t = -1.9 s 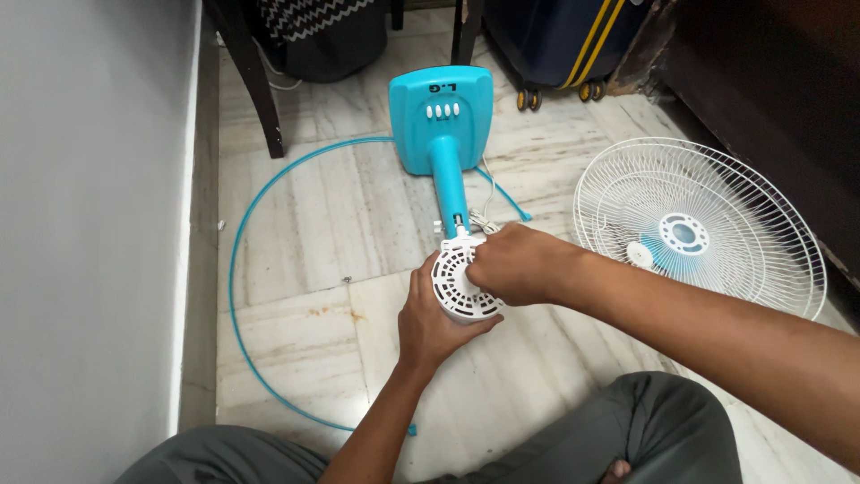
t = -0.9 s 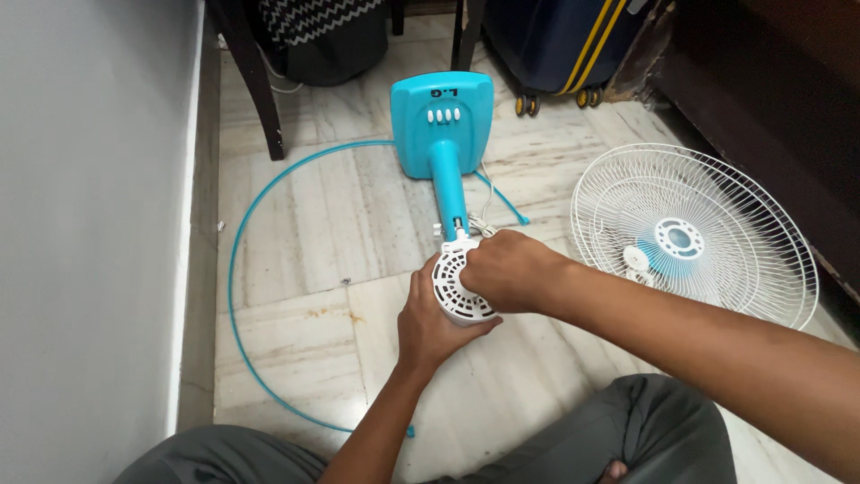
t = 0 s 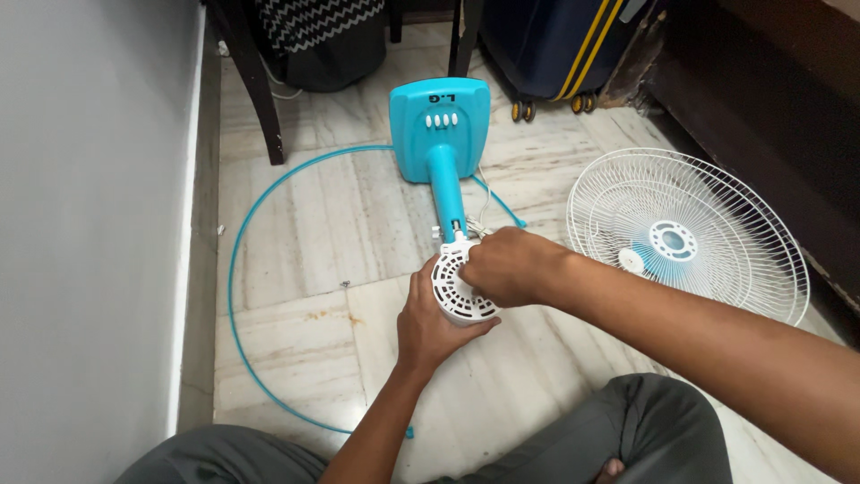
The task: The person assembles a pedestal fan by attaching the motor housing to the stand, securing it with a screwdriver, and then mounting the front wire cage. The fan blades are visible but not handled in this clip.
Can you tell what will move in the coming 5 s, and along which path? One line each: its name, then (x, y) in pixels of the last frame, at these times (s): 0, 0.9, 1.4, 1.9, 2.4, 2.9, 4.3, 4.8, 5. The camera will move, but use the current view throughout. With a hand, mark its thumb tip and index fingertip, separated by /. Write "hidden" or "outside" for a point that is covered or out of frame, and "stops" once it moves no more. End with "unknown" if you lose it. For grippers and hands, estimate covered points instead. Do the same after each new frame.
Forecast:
left hand: (497, 324)/(436, 256) (496, 324)/(437, 255) (459, 280)/(469, 261) (456, 273)/(466, 264) (457, 268)/(463, 255) (456, 272)/(464, 252) (460, 271)/(469, 262) stops
right hand: (491, 288)/(497, 283) (493, 281)/(488, 274) (494, 276)/(486, 278) (479, 278)/(482, 279) (491, 278)/(499, 281) (489, 275)/(499, 281) (491, 271)/(494, 273) (484, 281)/(491, 286) (485, 285)/(481, 288)

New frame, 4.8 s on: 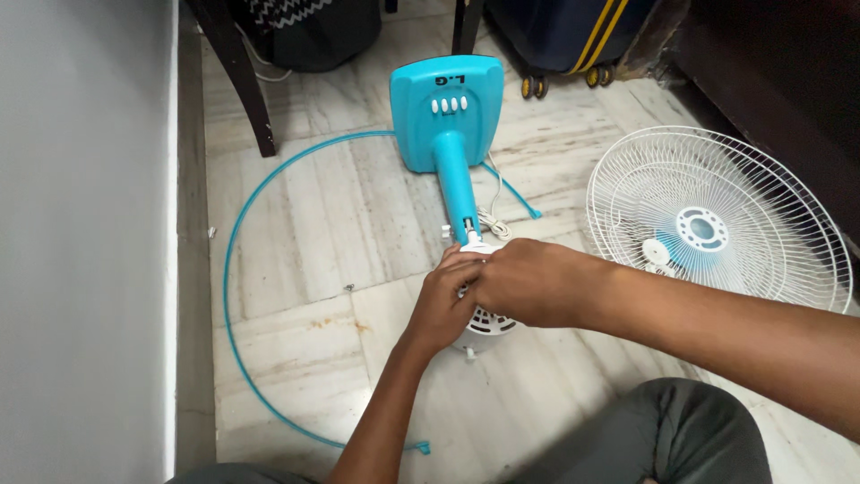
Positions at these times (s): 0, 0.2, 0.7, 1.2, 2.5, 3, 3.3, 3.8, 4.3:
turquoise fan stand with white motor housing: (458, 192) (458, 193) (456, 193) (458, 196) (457, 198) (464, 186) (465, 190) (444, 195) (412, 220)
yellow-handled screwdriver: hidden hidden hidden hidden hidden (547, 310) (533, 305) (543, 298) (556, 290)
left hand: (482, 282)/(492, 267) (482, 284)/(491, 270) (483, 277)/(492, 272) (481, 279)/(486, 273) (470, 269)/(477, 253) (452, 259)/(453, 248) (452, 263)/(456, 241) (462, 273)/(461, 254) (475, 293)/(457, 271)
right hand: (511, 295)/(520, 301) (512, 299)/(507, 301) (510, 304)/(509, 296) (524, 298)/(535, 300) (507, 313)/(503, 296) (518, 307)/(536, 303) (470, 342)/(534, 270) (497, 344)/(524, 260) (534, 345)/(519, 253)

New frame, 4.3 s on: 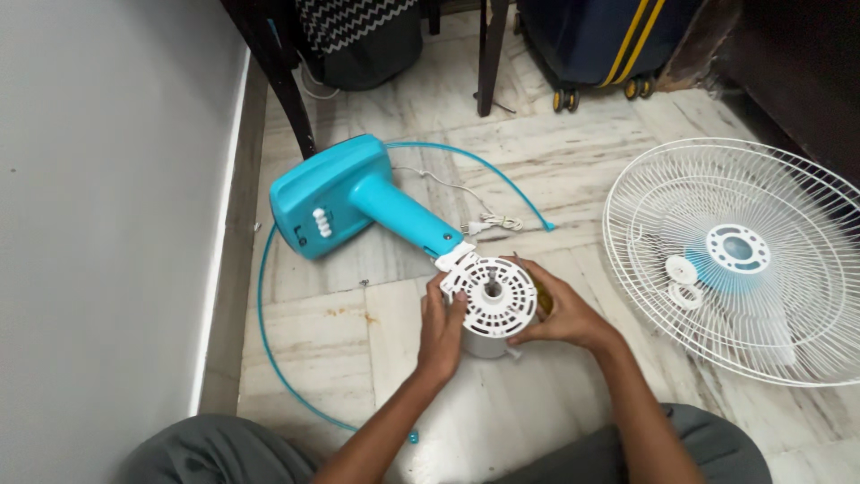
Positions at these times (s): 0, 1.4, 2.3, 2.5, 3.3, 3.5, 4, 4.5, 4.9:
yellow-handled screwdriver: (539, 294) (564, 267) (552, 299) (551, 296) (512, 317) (510, 317) (508, 316) (512, 309) (512, 308)
small metal screw: (363, 282) hidden (504, 297) (511, 297) hidden hidden hidden hidden hidden
left hand: (459, 292)/(448, 271) (375, 263)/(372, 261) (493, 289)/(494, 284) (501, 287)/(504, 282) (477, 273)/(477, 251) stops
right hand: (511, 346)/(507, 257) (549, 291)/(538, 242) (515, 300)/(514, 284) (518, 293)/(516, 278) (515, 318)/(503, 299) (516, 317)/(504, 298) (517, 321)/(503, 299) (510, 315)/(504, 298) (507, 314)/(510, 304)

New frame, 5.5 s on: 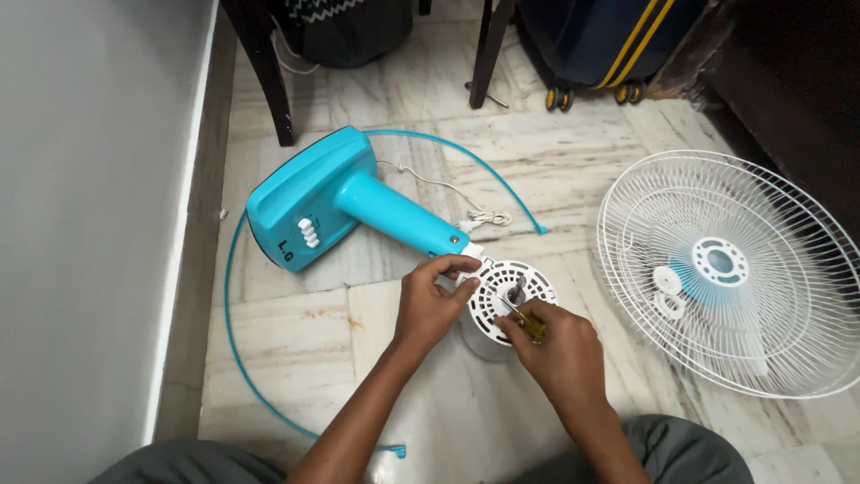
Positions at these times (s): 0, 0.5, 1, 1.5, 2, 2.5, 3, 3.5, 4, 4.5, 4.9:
yellow-handled screwdriver: (527, 320) (554, 323) (534, 312) (532, 306) (524, 305) hidden hidden hidden hidden (504, 311) hidden
left hand: (476, 285)/(476, 266) (484, 305)/(482, 288) (513, 338)/(490, 301) (513, 337)/(490, 301) (517, 339)/(492, 301) (515, 338)/(493, 300) (519, 341)/(494, 287) (518, 341)/(493, 288) (521, 345)/(489, 274) (518, 342)/(494, 304) (519, 344)/(489, 285)
right hand: (499, 322)/(520, 318) (540, 340)/(561, 318) (547, 322)/(542, 309) (544, 315)/(536, 305) (557, 319)/(531, 300) (533, 308)/(502, 288) (523, 308)/(504, 287) (520, 300)/(533, 293) (527, 305)/(535, 302) (534, 299)/(540, 292) (519, 304)/(508, 296)

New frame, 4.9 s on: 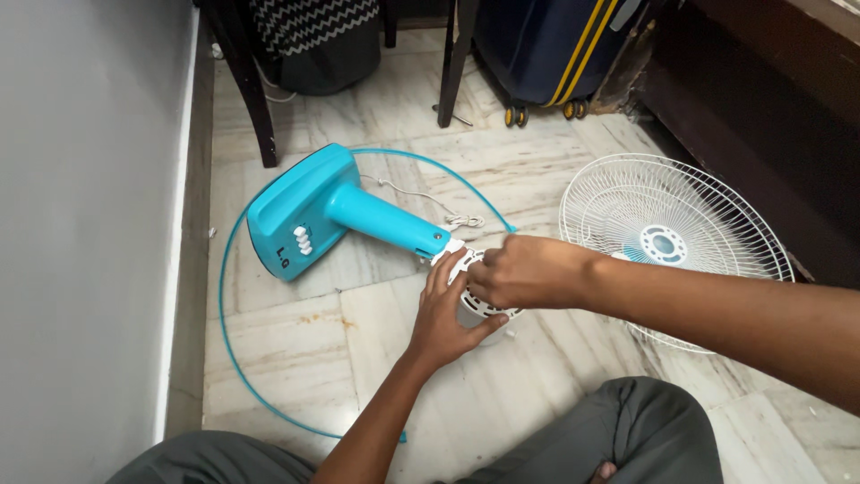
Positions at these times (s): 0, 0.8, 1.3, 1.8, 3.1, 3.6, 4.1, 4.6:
right hand: (503, 283)/(493, 277) (509, 291)/(500, 281) (518, 280)/(521, 277) (507, 281)/(468, 270) (508, 289)/(512, 290) (491, 290)/(492, 271) (505, 287)/(507, 290) (504, 289)/(503, 286)

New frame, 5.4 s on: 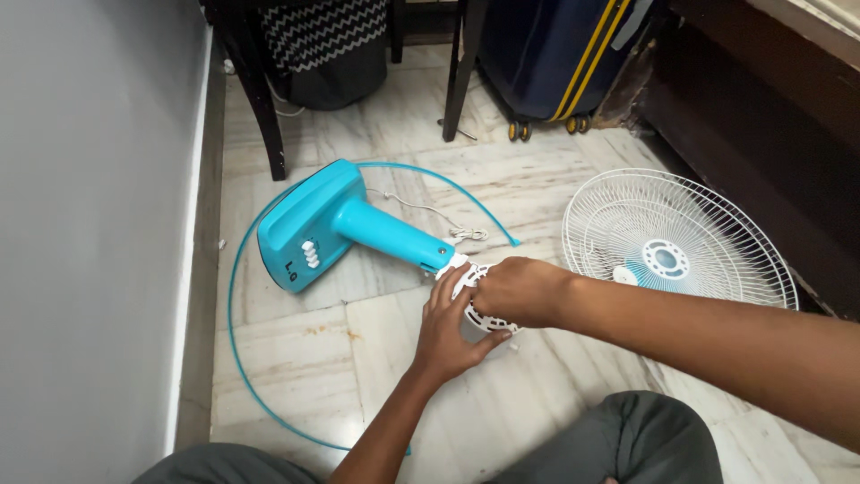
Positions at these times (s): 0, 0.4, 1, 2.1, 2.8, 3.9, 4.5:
yellow-handled screwdriver: hidden hidden hidden (550, 299) (534, 257) (561, 264) hidden
left hand: (510, 336)/(481, 284) (508, 336)/(482, 296) (503, 335)/(481, 303) (445, 287)/(441, 287) (431, 283)/(420, 264) (397, 264)/(396, 264) (444, 228)/(441, 227)
right hand: (506, 304)/(505, 303) (499, 315)/(493, 298) (506, 330)/(505, 304) (529, 283)/(524, 284) (514, 252)/(503, 257) (533, 260)/(528, 254) (487, 334)/(527, 262)

